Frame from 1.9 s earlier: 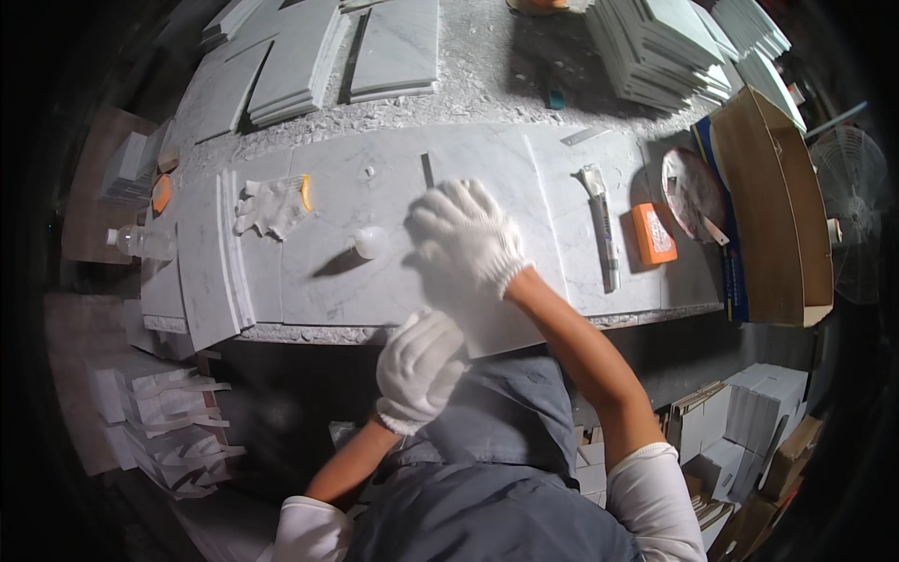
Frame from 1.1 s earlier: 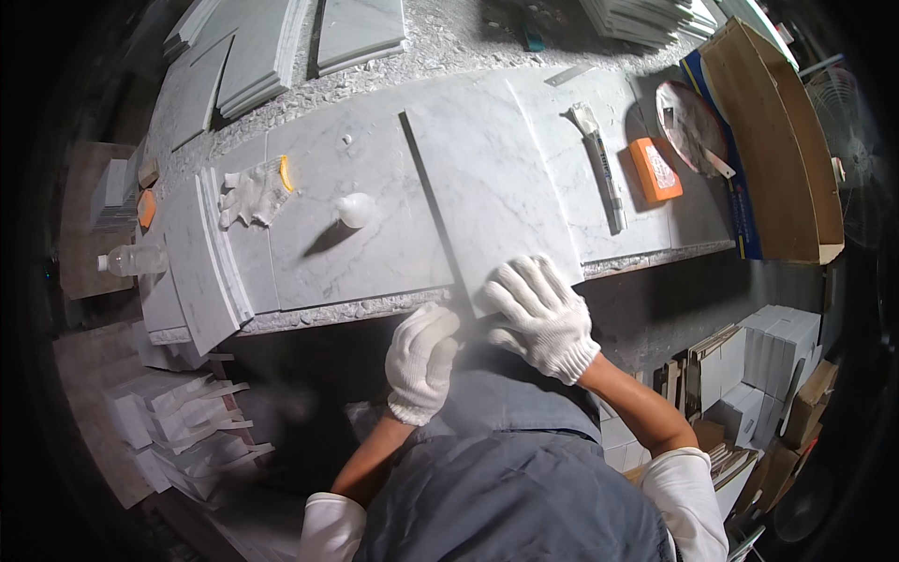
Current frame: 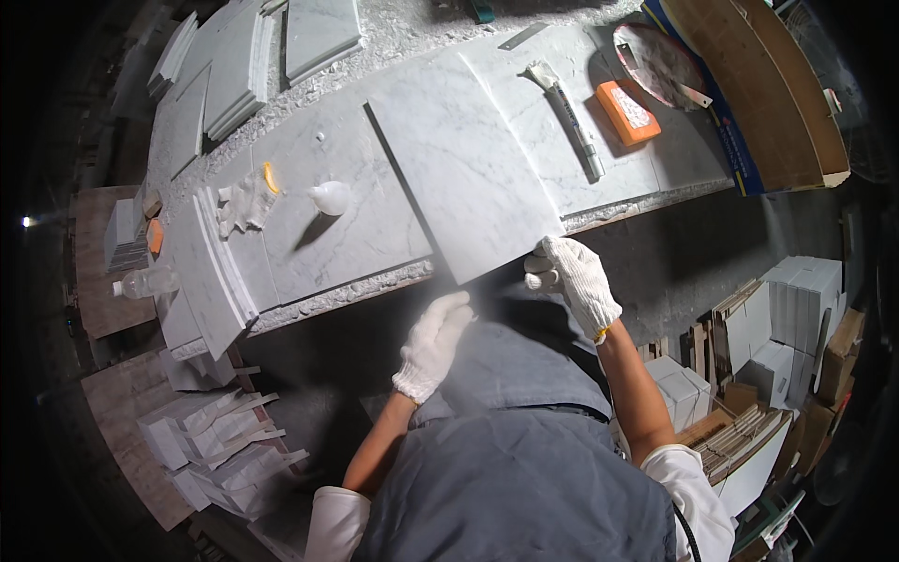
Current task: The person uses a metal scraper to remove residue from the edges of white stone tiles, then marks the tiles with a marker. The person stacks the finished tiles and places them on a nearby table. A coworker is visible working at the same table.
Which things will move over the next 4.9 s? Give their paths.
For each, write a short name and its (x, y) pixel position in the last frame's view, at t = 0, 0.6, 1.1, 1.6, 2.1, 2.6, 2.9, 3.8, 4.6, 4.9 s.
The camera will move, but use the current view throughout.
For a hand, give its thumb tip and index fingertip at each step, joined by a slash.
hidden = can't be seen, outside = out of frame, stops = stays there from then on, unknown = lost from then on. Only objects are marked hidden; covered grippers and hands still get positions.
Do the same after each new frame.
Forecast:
white marble tile: (461, 163) (457, 188) (464, 200) (469, 208) (467, 203) (469, 199) (468, 200) (473, 197) (473, 201) (466, 157)
left hand: (464, 313)/(462, 298) (429, 320)/(455, 302) (460, 317)/(464, 310) (455, 308)/(458, 314) (439, 334)/(442, 292) (390, 301)/(422, 297) (380, 316)/(411, 315) (427, 314)/(437, 320) (368, 309)/(359, 297) (237, 265)/(222, 256)
right hand: (545, 239)/(537, 252) (528, 283)/(522, 296) (524, 280)/(523, 253) (420, 124)/(426, 83) (574, 318)/(574, 289) (574, 254)/(542, 261) (545, 270)/(531, 263) (537, 275)/(536, 273) (527, 262)/(522, 265) (546, 194)/(525, 219)

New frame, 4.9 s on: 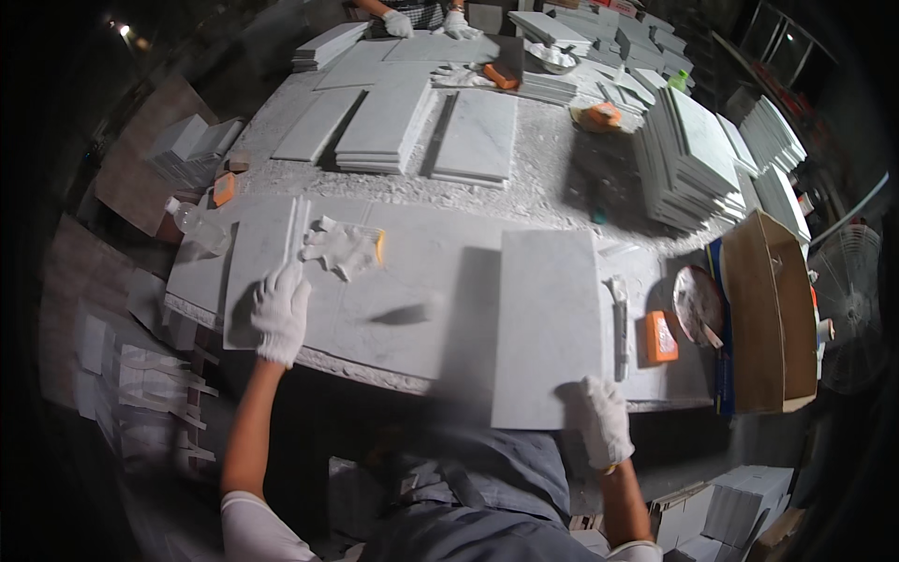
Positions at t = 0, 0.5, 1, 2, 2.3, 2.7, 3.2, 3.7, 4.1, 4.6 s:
white marble tile: (548, 330) (447, 134) (395, 91) (389, 101) stops
left hand: (304, 289)/(294, 271) (280, 260)/(269, 248) (281, 265)/(273, 256) (289, 263)/(275, 248) (282, 258)/(275, 246) (255, 344)/(258, 330) (191, 311)/(194, 295) (165, 366)/(160, 366) (164, 355)/(162, 338) (149, 416)/(154, 420)
right hand: (590, 380)/(565, 390) (474, 155)/(469, 161) (402, 100)/(402, 108) (437, 157)/(447, 174) (317, 256)/(323, 298) (222, 344)/(237, 339) (166, 309)/(164, 323) (200, 290)/(188, 334) (149, 363)/(153, 371) (135, 328)/(147, 331)

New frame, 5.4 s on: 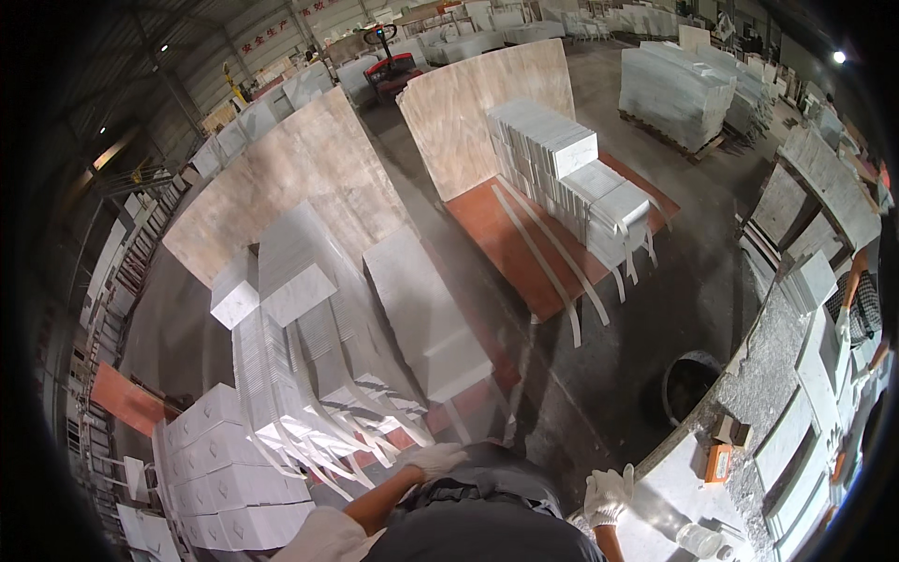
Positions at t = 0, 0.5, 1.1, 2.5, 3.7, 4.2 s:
left hand: (464, 459)/(462, 455) (519, 404)/(515, 404) (573, 307)/(570, 314) (574, 192)/(574, 201) (543, 156)/(541, 162) (545, 160)/(540, 165)
right hand: (592, 481)/(595, 479) (593, 477)/(598, 476) (625, 448)/(620, 453) (644, 192)/(643, 201) (583, 132)/(586, 137) (587, 136)/(587, 138)

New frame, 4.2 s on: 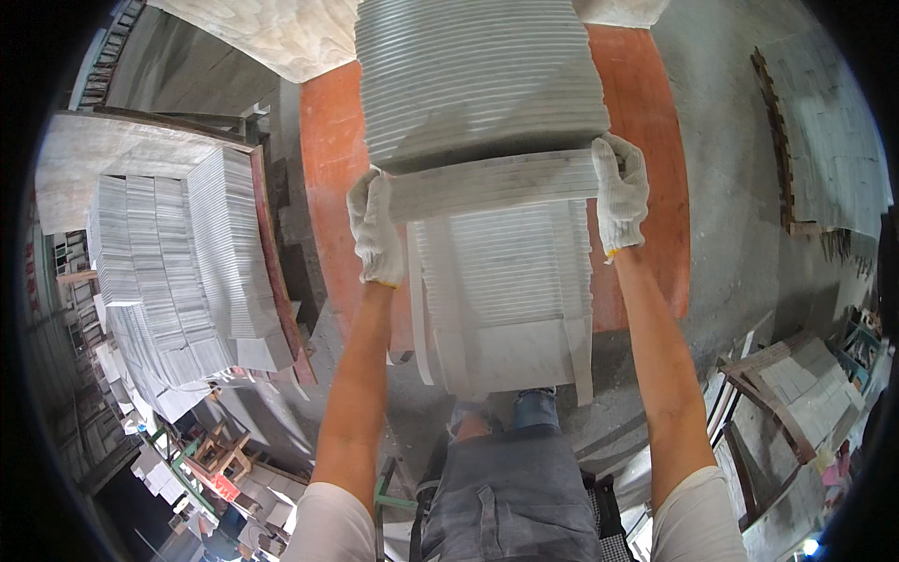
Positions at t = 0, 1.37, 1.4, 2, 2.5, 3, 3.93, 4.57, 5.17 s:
stack of white marble tiles: (494, 184) (501, 212) (501, 210) (509, 232) (498, 227) (507, 202) (524, 392) (478, 543) outside
left hand: (377, 182)/(377, 174) (367, 187)/(396, 189) (366, 186)/(395, 187) (369, 205)/(398, 195) (353, 194)/(399, 190) (352, 195)/(381, 176) (396, 369)/(421, 365) (407, 532)/(405, 504) outside/(336, 555)
right hand: (597, 145)/(601, 141) (632, 174)/(618, 171) (639, 175)/(618, 170) (635, 169)/(593, 170) (636, 193)/(603, 184) (641, 200)/(627, 183) (631, 351)/(615, 342) unknown

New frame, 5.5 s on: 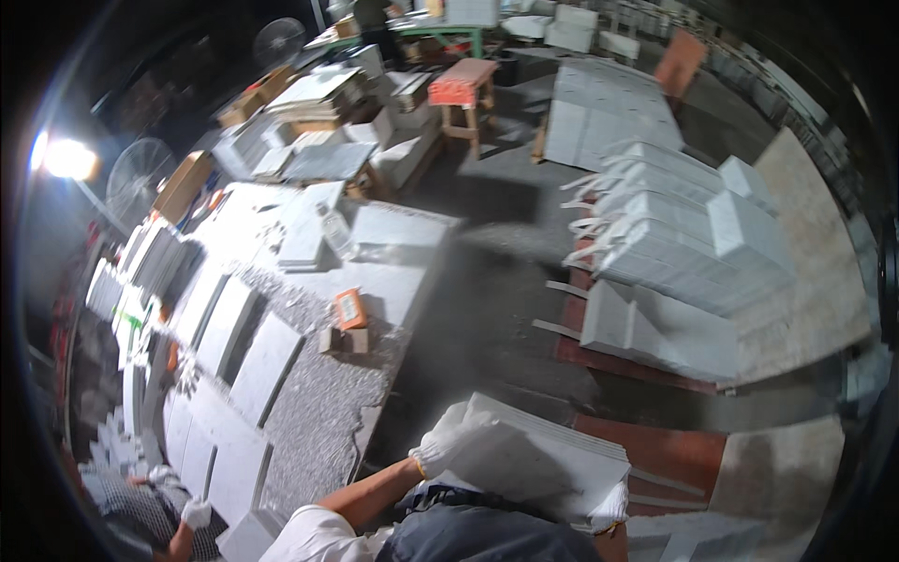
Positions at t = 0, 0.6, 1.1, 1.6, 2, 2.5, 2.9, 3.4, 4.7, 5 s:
stack of white marble tiles: (534, 458) (530, 322) (464, 283) (391, 252) (384, 242) (379, 242) (382, 240) (393, 248) (398, 257) (398, 255)
left hand: (493, 432)/(480, 409) (479, 325)/(471, 325) (403, 281)/(387, 290) (380, 290)/(344, 297) (386, 298)/(348, 303) (365, 282)/(339, 306) (337, 289)/(337, 294) (325, 288)/(337, 295) (325, 317)/(339, 314) (326, 313)/(340, 306)

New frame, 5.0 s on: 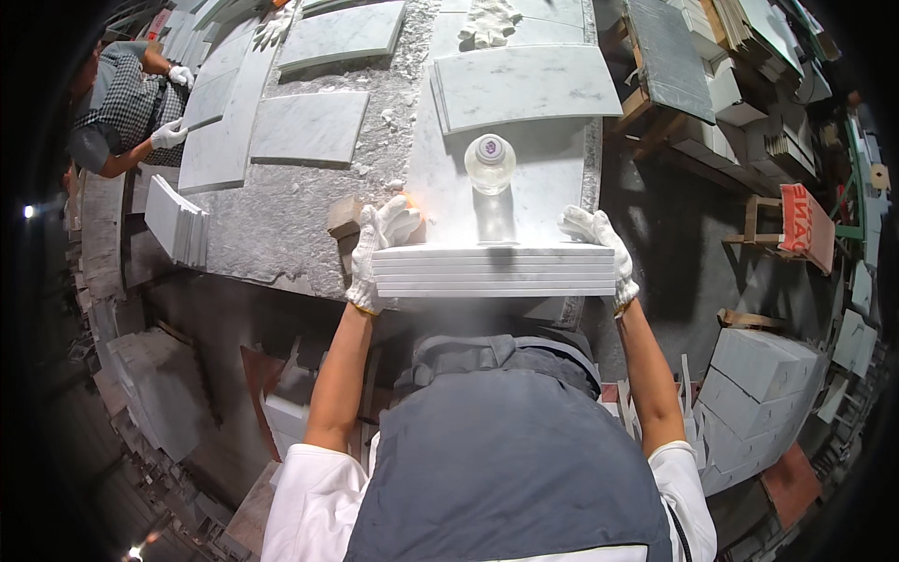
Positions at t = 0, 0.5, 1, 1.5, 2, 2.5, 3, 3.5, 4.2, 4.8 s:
stack of white marble tiles: (496, 270) (490, 270) (493, 269) (491, 270) (489, 268) (491, 279) (585, 314) (659, 295) (662, 180) (682, 97)
left hand: (364, 211)/(402, 202) (362, 209)/(406, 208) (362, 208)/(402, 208) (356, 246)/(394, 232) (368, 242)/(394, 238) (352, 239)/(393, 243) (454, 274)/(491, 281) (564, 254)/(590, 264) (597, 106)/(612, 124) (652, 24)/(650, 46)
right hand: (598, 214)/(568, 211) (592, 216)/(563, 213) (615, 235)/(593, 220) (606, 246)/(576, 232) (593, 237)/(578, 234) (618, 263)/(583, 253) (670, 297)/(651, 293) (725, 290)/(711, 282) (709, 201)/(696, 196) (711, 118)/(697, 110)

